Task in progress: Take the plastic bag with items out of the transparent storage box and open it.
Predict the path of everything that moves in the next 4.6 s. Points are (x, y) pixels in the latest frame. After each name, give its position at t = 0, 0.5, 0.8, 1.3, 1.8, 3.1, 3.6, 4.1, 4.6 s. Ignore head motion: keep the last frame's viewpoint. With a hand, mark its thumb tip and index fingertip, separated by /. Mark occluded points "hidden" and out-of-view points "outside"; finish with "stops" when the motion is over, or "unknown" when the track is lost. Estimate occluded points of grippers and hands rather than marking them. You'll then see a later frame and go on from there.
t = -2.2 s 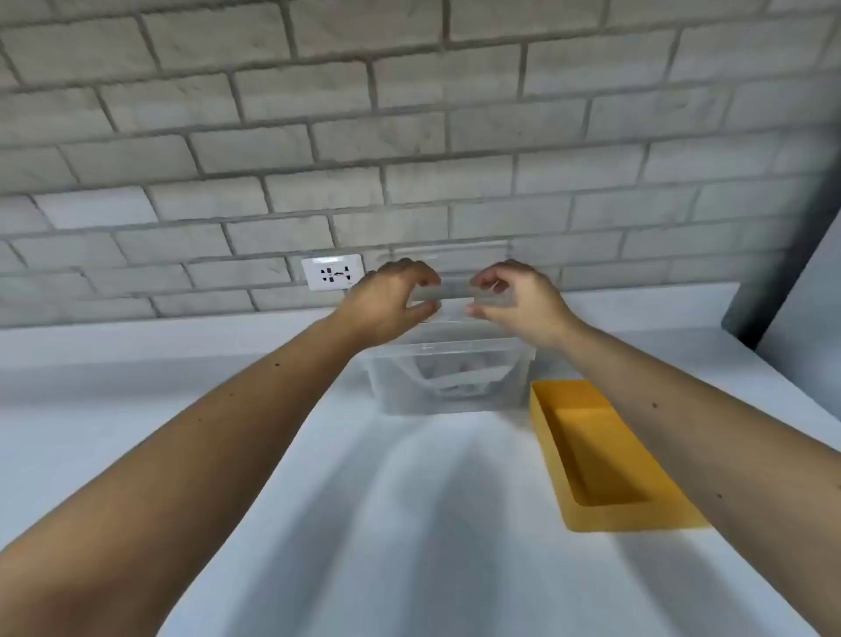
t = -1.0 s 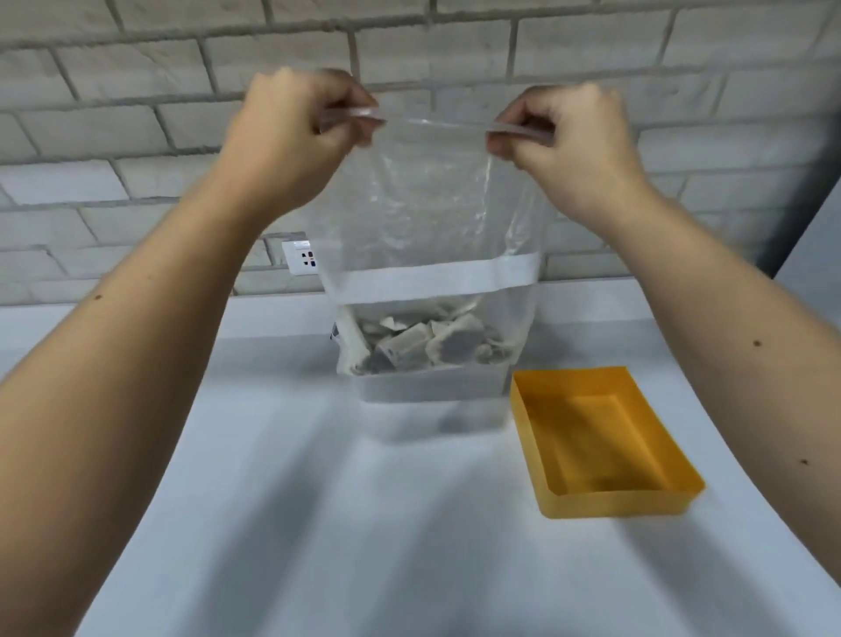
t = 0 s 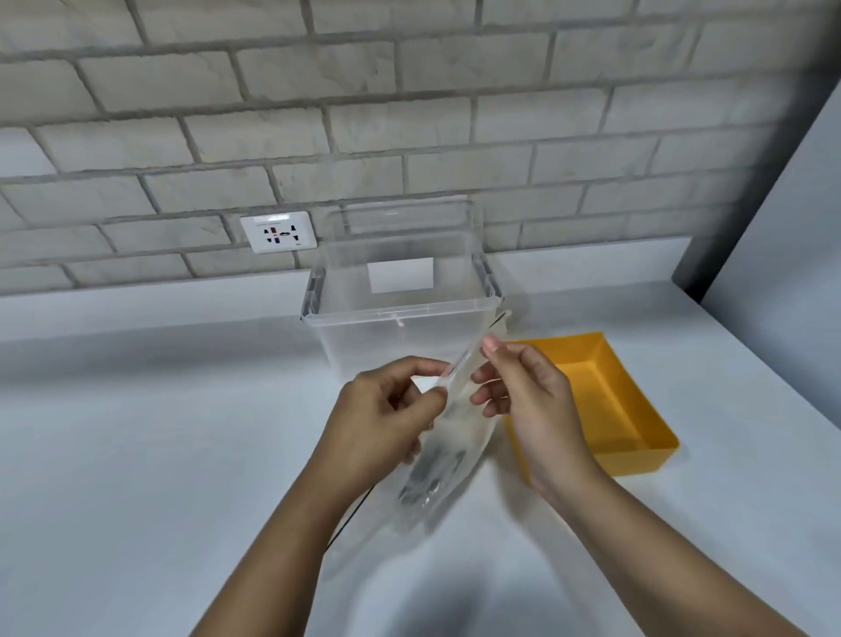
clear zip bag of sachets: (431, 460) (435, 456) (441, 463) (436, 460) (433, 471) (425, 447) (431, 426) (443, 409) (423, 422)
left hand: (440, 390)/(454, 377) (473, 367)/(465, 348) (463, 381)/(474, 379) (439, 370)/(453, 373) (440, 410)/(453, 409) (430, 421)/(434, 398) (433, 397)/(398, 399) (415, 420)/(430, 426) (315, 386)/(358, 398)
right hand: (486, 344)/(480, 361) (477, 356)/(458, 364) (482, 353)/(477, 360) (472, 365)/(461, 382) (486, 360)/(482, 380) (441, 420)/(444, 438) (479, 391)/(472, 396) (467, 417)/(461, 425) (501, 383)/(489, 393)

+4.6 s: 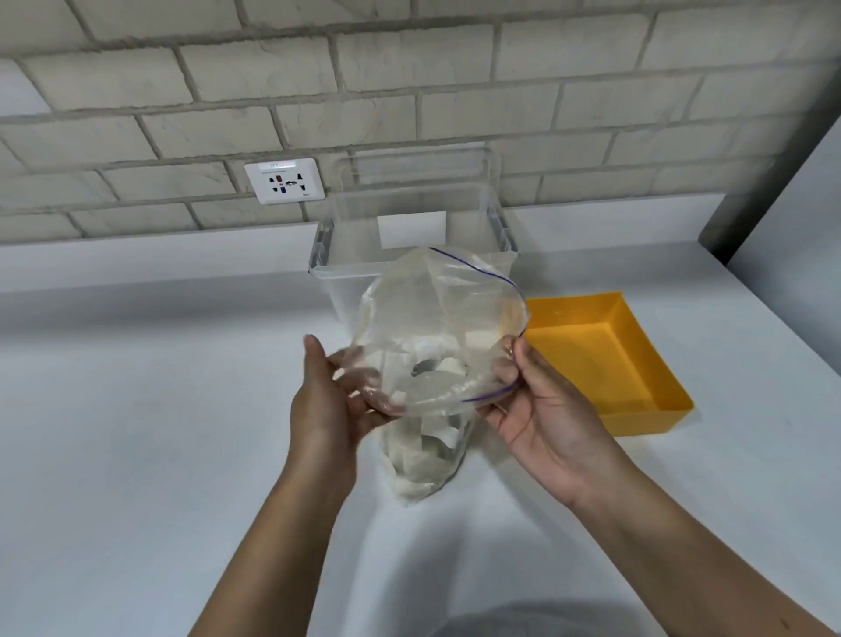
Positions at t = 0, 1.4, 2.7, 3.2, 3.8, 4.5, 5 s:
clear zip bag of sachets: (434, 374) (442, 377) (436, 395) (432, 410) (426, 423) (427, 413) (414, 407)
left hand: (323, 336)/(367, 350) (366, 371)/(403, 387) (350, 365)/(380, 374) (346, 387)/(372, 392) (344, 373)/(354, 397) (380, 357)/(361, 394) (356, 339)/(377, 365)
right hand: (515, 338)/(503, 347) (490, 338)/(476, 350) (494, 335)/(487, 354) (495, 367)/(488, 380) (500, 353)/(493, 370) (479, 334)/(481, 360) (462, 444)/(484, 409)

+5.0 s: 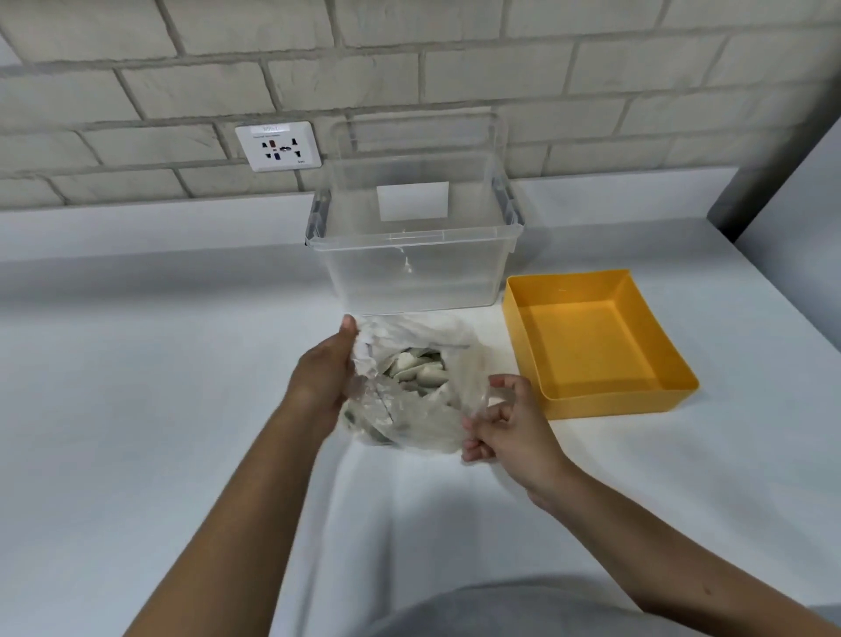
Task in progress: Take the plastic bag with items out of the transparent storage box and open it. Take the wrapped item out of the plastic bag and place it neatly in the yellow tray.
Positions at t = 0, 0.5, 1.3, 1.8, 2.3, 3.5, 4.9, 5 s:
clear zip bag of sachets: (415, 384) (424, 399) (417, 368) (419, 363) (417, 362) (419, 368) stops
left hand: (356, 313)/(377, 341) (376, 378)/(399, 380) (382, 402)/(366, 338) (370, 368)/(382, 329) (401, 380)/(394, 326) (407, 379)/(401, 378) (387, 339)/(387, 352) (382, 334)/(386, 343)
right hand: (464, 421)/(486, 386) (451, 363)/(435, 364) (461, 380)/(453, 310) (484, 337)/(443, 313) (457, 341)/(442, 314) (446, 367)/(435, 351) (448, 367)/(443, 368) (443, 362)/(434, 361)

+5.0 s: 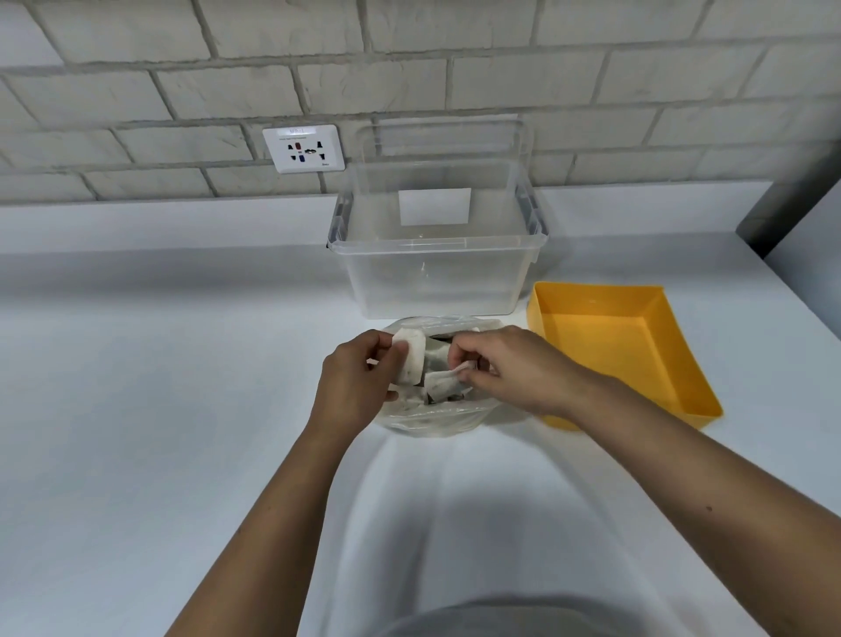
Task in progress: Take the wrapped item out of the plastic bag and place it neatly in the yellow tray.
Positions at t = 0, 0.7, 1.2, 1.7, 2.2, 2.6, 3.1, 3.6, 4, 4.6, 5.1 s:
bunch of white sachets: (409, 356) (422, 360) (401, 354) (431, 360) (418, 365) (376, 348) (385, 351) (433, 372) (419, 368) (381, 353) (421, 353)
left hand: (400, 341)/(404, 350) (415, 369)/(416, 366) (389, 353)/(394, 358) (420, 357)/(428, 366) (419, 369)/(420, 366) (368, 349)/(371, 351) (371, 351)/(378, 353) (415, 360)/(422, 372) (418, 355)/(419, 360) (372, 338)/(374, 347) (401, 339)/(420, 352)
right hand: (461, 372)/(452, 371) (454, 342)/(441, 320) (452, 362)/(453, 356) (454, 357)/(444, 356) (424, 345)/(414, 318) (427, 381)/(423, 381) (455, 377)/(462, 365) (444, 344)/(428, 341) (423, 339)/(414, 316) (431, 382)/(443, 376) (425, 358)/(442, 361)

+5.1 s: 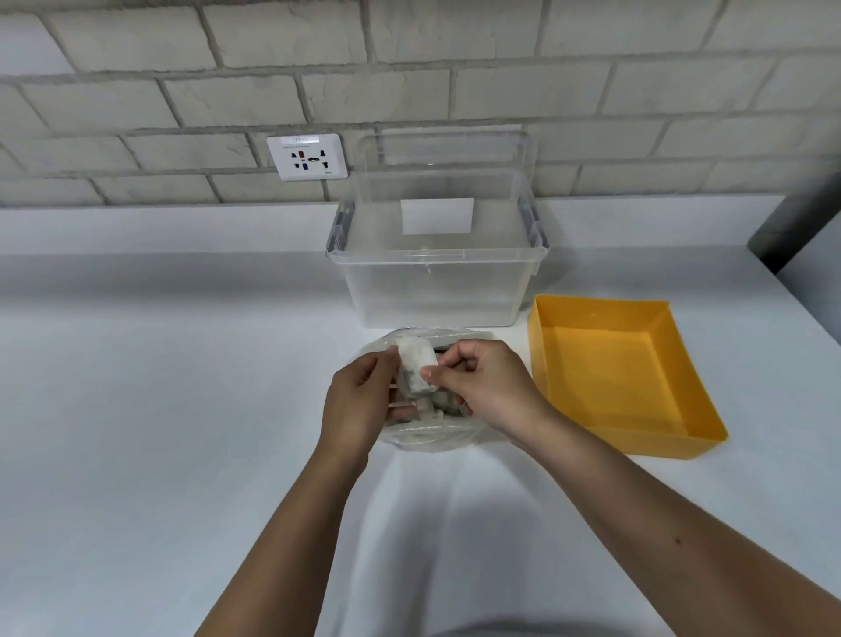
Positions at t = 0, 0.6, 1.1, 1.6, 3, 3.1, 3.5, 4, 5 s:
bunch of white sachets: (415, 366) (376, 361) (388, 339) (526, 327) (530, 348) (528, 355) (523, 367) (540, 375) (514, 372)
white and grey sachet: hidden hidden (456, 368) (583, 347) (550, 316) stops
left hand: (395, 351)/(415, 364) (366, 355)/(371, 355) (379, 335)/(385, 335) (519, 321)/(525, 322) (525, 341)/(525, 346) (525, 347)/(524, 352) (512, 361)/(519, 362) (527, 349)/(561, 367) (522, 358)/(538, 359)
right hand: (419, 371)/(436, 375) (423, 374)/(421, 381) (444, 371)/(456, 367) (599, 328)/(595, 326) (540, 335)/(547, 330) (532, 355)/(545, 343) (525, 365)/(542, 340) (537, 366)/(543, 341) (542, 344)/(536, 358)

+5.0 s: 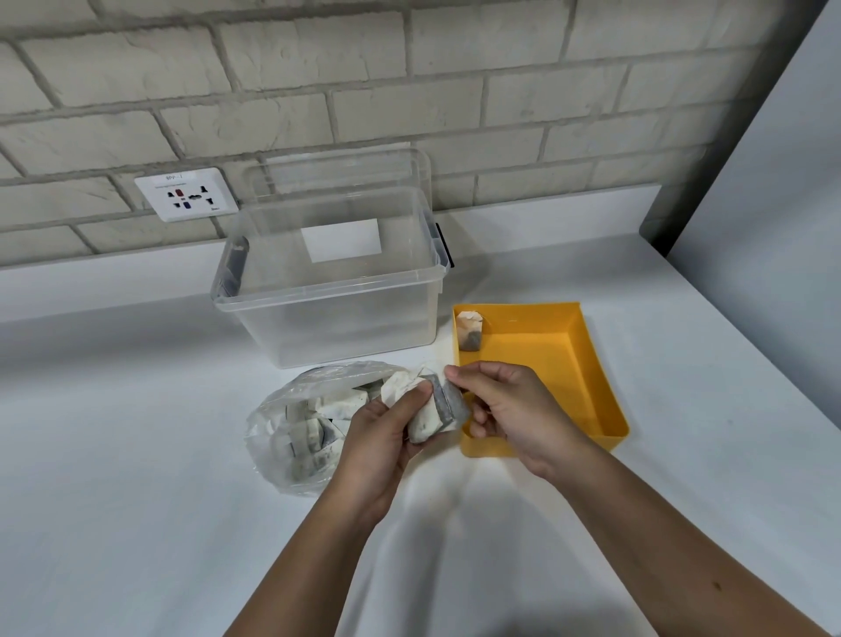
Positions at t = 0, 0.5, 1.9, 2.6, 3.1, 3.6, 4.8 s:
bunch of white sachets: (422, 402) (416, 397) (398, 389) (405, 392) (398, 397) (395, 394) (402, 397)
white and grey sachet: hidden (454, 386) (468, 339) (466, 326) stops
white and grey sachet: hidden hidden hidden (440, 381) (476, 353) (468, 345) (468, 333)
left hand: (428, 387)/(444, 384) (420, 385)/(430, 379) (408, 377)/(410, 375) (419, 377)/(423, 374) (408, 380)/(417, 379) (406, 372)/(414, 375) (395, 399)/(417, 387)
right hand: (445, 369)/(443, 383) (450, 370)/(451, 365) (472, 325)/(478, 323) (437, 369)/(442, 367) (485, 347)/(489, 348) (468, 327)/(473, 321) (469, 345)/(483, 339)

